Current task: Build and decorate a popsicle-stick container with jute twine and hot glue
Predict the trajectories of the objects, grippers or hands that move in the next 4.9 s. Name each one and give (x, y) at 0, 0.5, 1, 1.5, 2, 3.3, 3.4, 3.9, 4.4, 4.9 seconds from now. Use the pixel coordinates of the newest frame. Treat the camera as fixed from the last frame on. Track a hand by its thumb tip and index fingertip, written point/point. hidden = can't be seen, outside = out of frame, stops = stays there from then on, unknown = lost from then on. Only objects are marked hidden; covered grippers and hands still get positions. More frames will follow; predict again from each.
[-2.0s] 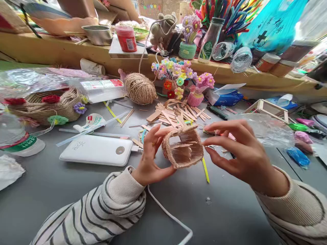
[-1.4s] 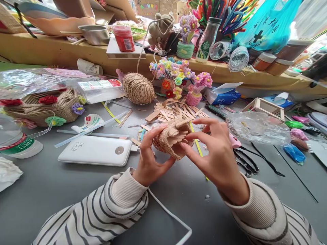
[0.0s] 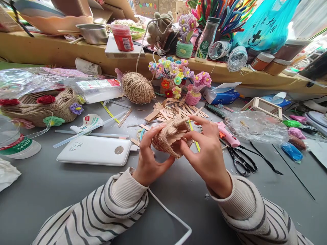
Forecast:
twine-wrapped popsicle-stick container: (173, 137) (174, 139) (186, 169) (187, 177) (186, 181) (183, 150) (183, 150) (185, 153) stops
left hand: (176, 156)/(157, 131) (176, 156)/(157, 123) (178, 183)/(184, 131) (180, 188)/(184, 132) (175, 198)/(183, 136) (178, 170)/(169, 123) (178, 170)/(170, 124) (174, 171)/(169, 126) (178, 161)/(193, 154) (178, 169)/(195, 155)
right hand: (182, 140)/(182, 143) (186, 142)/(187, 141) (195, 163)/(185, 166) (190, 168)/(201, 183) (192, 180)/(205, 193) (210, 145)/(203, 145) (217, 145)/(212, 146) (219, 152)/(218, 159) (220, 154)/(222, 161) (209, 149)/(203, 148)

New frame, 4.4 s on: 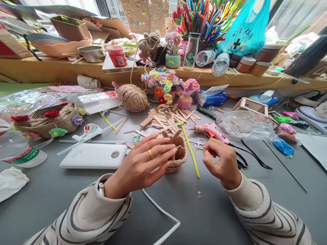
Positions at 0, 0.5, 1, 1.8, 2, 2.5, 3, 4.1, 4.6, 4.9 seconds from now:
wooden popsicle stick: hidden hidden hidden (145, 122) (143, 122) (141, 110) (144, 115) (191, 132) (181, 135) (181, 135)
left hand: (167, 161)/(178, 153) (167, 168)/(180, 154) (158, 129)/(164, 127) (147, 116)/(144, 118) (145, 114)/(141, 116) (139, 111)/(145, 113) (148, 115)/(147, 121) (163, 156)/(171, 152) (163, 171)/(171, 169) (163, 173)/(174, 170)
right hand: (207, 153)/(208, 159) (198, 149)/(193, 148) (199, 154)/(200, 160) (195, 146)/(194, 151) (195, 146)/(194, 147) (200, 147)/(198, 146) (201, 137)/(196, 141) (210, 119)/(210, 120) (195, 127)/(195, 128) (195, 127)/(196, 129)

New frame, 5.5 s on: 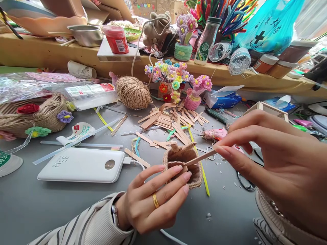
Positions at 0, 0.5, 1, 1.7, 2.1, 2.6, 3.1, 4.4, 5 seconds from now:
wooden popsicle stick: (200, 158) (188, 161) (185, 165) (180, 166) (179, 165) (180, 164) (179, 163) hidden hidden
left hand: (175, 200)/(186, 193) (175, 198)/(187, 196) (176, 197)/(187, 195) (149, 180)/(158, 178) (150, 179)/(160, 175) (155, 178)/(167, 169) (156, 181)/(169, 170) (158, 177)/(171, 169) (159, 177)/(171, 169)
right hand: (222, 147)/(221, 150) (195, 157)/(199, 163) (192, 163)/(193, 166) (192, 165)/(189, 167) (191, 165)/(184, 164) (193, 163)/(188, 167) (194, 162)/(188, 166) (203, 167)/(187, 160) (203, 167)/(185, 167)

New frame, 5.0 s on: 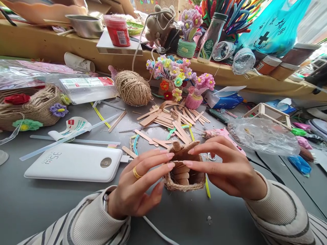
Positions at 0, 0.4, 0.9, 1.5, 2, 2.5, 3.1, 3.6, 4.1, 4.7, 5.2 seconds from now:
twine-wrapped popsicle-stick container: (185, 169) (185, 170) (189, 171) (191, 172) (190, 172) (189, 172) stops
left hand: (158, 177)/(172, 168) (159, 179)/(175, 164) (165, 168)/(181, 160) (171, 165)/(183, 159) (170, 168)/(182, 160) (168, 172)/(182, 151) (168, 177)/(179, 153) stops
right hand: (207, 167)/(188, 167) (206, 169)/(190, 160) (200, 167)/(190, 164) (192, 163)/(193, 167) (190, 160)/(195, 168) (194, 163)/(204, 169) (191, 167)/(193, 170) (191, 163)/(196, 173) (191, 165)/(199, 173) (191, 165)/(196, 170) (193, 166)/(191, 171)

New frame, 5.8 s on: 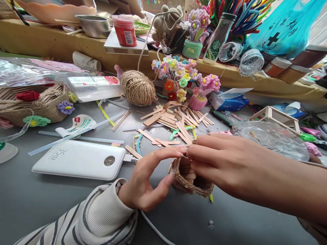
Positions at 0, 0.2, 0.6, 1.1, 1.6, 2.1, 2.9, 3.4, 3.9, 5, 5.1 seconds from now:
twine-wrapped popsicle-stick container: (192, 176) (192, 175) (191, 175) (189, 177) (194, 171) (198, 171) (213, 187) (216, 194) (224, 199) (220, 206) (219, 205)
left hand: (170, 179)/(184, 154) (171, 179)/(184, 156) (170, 179)/(182, 154) (170, 178)/(183, 154) (171, 178)/(187, 163) (197, 193)/(181, 148) (201, 202)/(208, 173) (215, 209)/(219, 186) (223, 213)/(227, 189) (219, 209)/(221, 186) (219, 208)/(220, 185)
right hand: (197, 168)/(198, 174) (197, 167)/(198, 173) (192, 169)/(193, 173) (190, 168)/(192, 173) (235, 165)/(227, 162) (244, 174)/(241, 181) (258, 208)/(252, 201) (235, 210)/(232, 207) (233, 208)/(232, 208) (238, 220)/(217, 202) (238, 214)/(219, 199)

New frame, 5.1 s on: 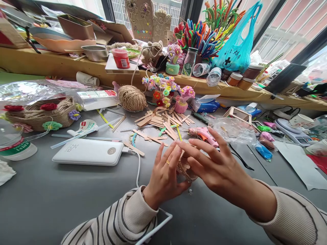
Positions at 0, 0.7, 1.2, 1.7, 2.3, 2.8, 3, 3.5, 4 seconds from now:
twine-wrapped popsicle-stick container: (186, 165) (185, 164) (184, 163) (181, 159) (179, 158) (179, 159) (174, 156) (164, 150) (168, 145)
wooden popsicle stick: hidden hidden (194, 164) (195, 164) (193, 162) (197, 165) (219, 164) (187, 142) hidden
left hand: (191, 174)/(182, 149) (189, 172)/(180, 148) (190, 176)/(181, 152) (186, 171)/(174, 150) (185, 169)/(174, 149) (186, 172)/(174, 151) (179, 166)/(164, 148) (176, 160)/(158, 153) (175, 162)/(159, 145)
right hand: (193, 163)/(184, 159) (195, 164)/(181, 158) (216, 183)/(195, 169) (237, 211)/(213, 181) (224, 190)/(209, 175) (221, 193)/(212, 176) (235, 167)/(237, 157) (191, 155)/(189, 147) (184, 146)/(177, 139)

